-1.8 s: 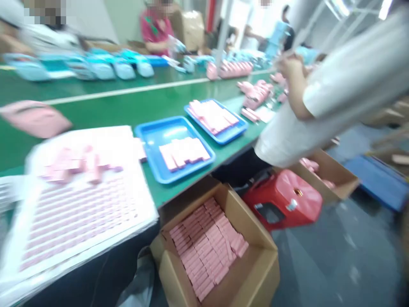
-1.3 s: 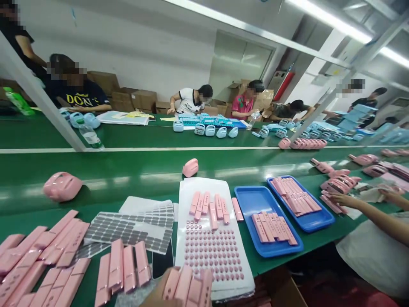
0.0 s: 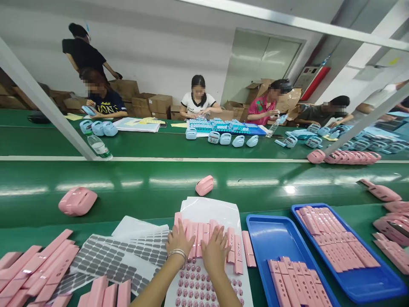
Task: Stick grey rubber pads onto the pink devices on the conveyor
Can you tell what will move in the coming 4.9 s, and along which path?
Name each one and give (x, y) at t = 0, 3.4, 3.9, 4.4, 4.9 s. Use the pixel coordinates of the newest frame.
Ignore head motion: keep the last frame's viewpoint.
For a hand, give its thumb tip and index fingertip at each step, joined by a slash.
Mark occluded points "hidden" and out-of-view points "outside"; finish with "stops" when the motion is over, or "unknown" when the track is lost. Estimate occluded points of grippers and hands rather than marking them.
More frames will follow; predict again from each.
pink device with handle: (77, 201) (108, 201) outside outside outside
left hand: (191, 236)/(178, 221) (90, 200)/(88, 201) outside outside outside
right hand: (207, 241)/(217, 227) (136, 289)/(138, 286) (121, 255)/(124, 256) (120, 256)/(122, 261) (118, 257)/(121, 261)

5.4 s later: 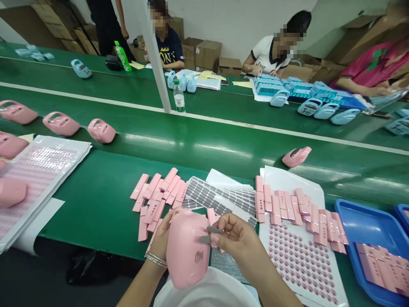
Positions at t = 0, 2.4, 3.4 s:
pink device with handle: (189, 249) (197, 247) (199, 243)
left hand: (184, 221)/(182, 210) (194, 223)/(190, 226) (192, 220)/(194, 212)
right hand: (212, 233)/(222, 232) (216, 270)/(218, 281) (218, 264)/(219, 274)

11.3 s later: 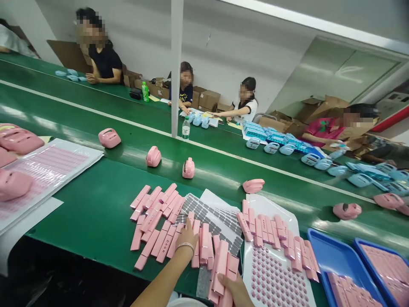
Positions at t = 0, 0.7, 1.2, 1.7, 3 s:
pink device with handle: (189, 168) (189, 168) (189, 168) (189, 168) (196, 183)
bunch of pink plastic strips: (224, 271) (166, 219) (169, 219) (160, 220) (178, 211)
left hand: (196, 234)/(187, 220) (152, 246)/(145, 237) (165, 240)/(160, 228) (165, 238)/(155, 226) (190, 185)/(191, 183)
right hand: (219, 272)/(222, 259) (160, 229)/(175, 215) (171, 229)/(180, 212) (235, 246)/(232, 242) (239, 243)/(235, 238)

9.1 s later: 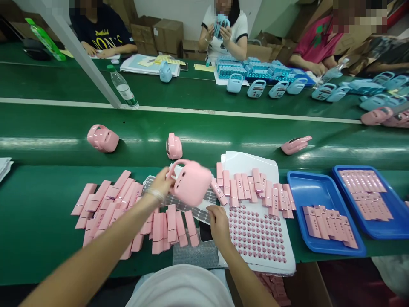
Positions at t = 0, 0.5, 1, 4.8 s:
pink device with handle: (191, 182) (206, 142) stops
pink device with handle: (174, 146) (181, 141) hidden (163, 264)
sheet of grey rubber pads: (179, 201) (185, 201) (177, 197) (167, 203)
left hand: (180, 179)/(180, 174) (204, 139)/(200, 133) unknown
right hand: (210, 210)/(204, 208) (209, 212)/(207, 216) (206, 212)/(199, 211) (194, 265)/(194, 272)

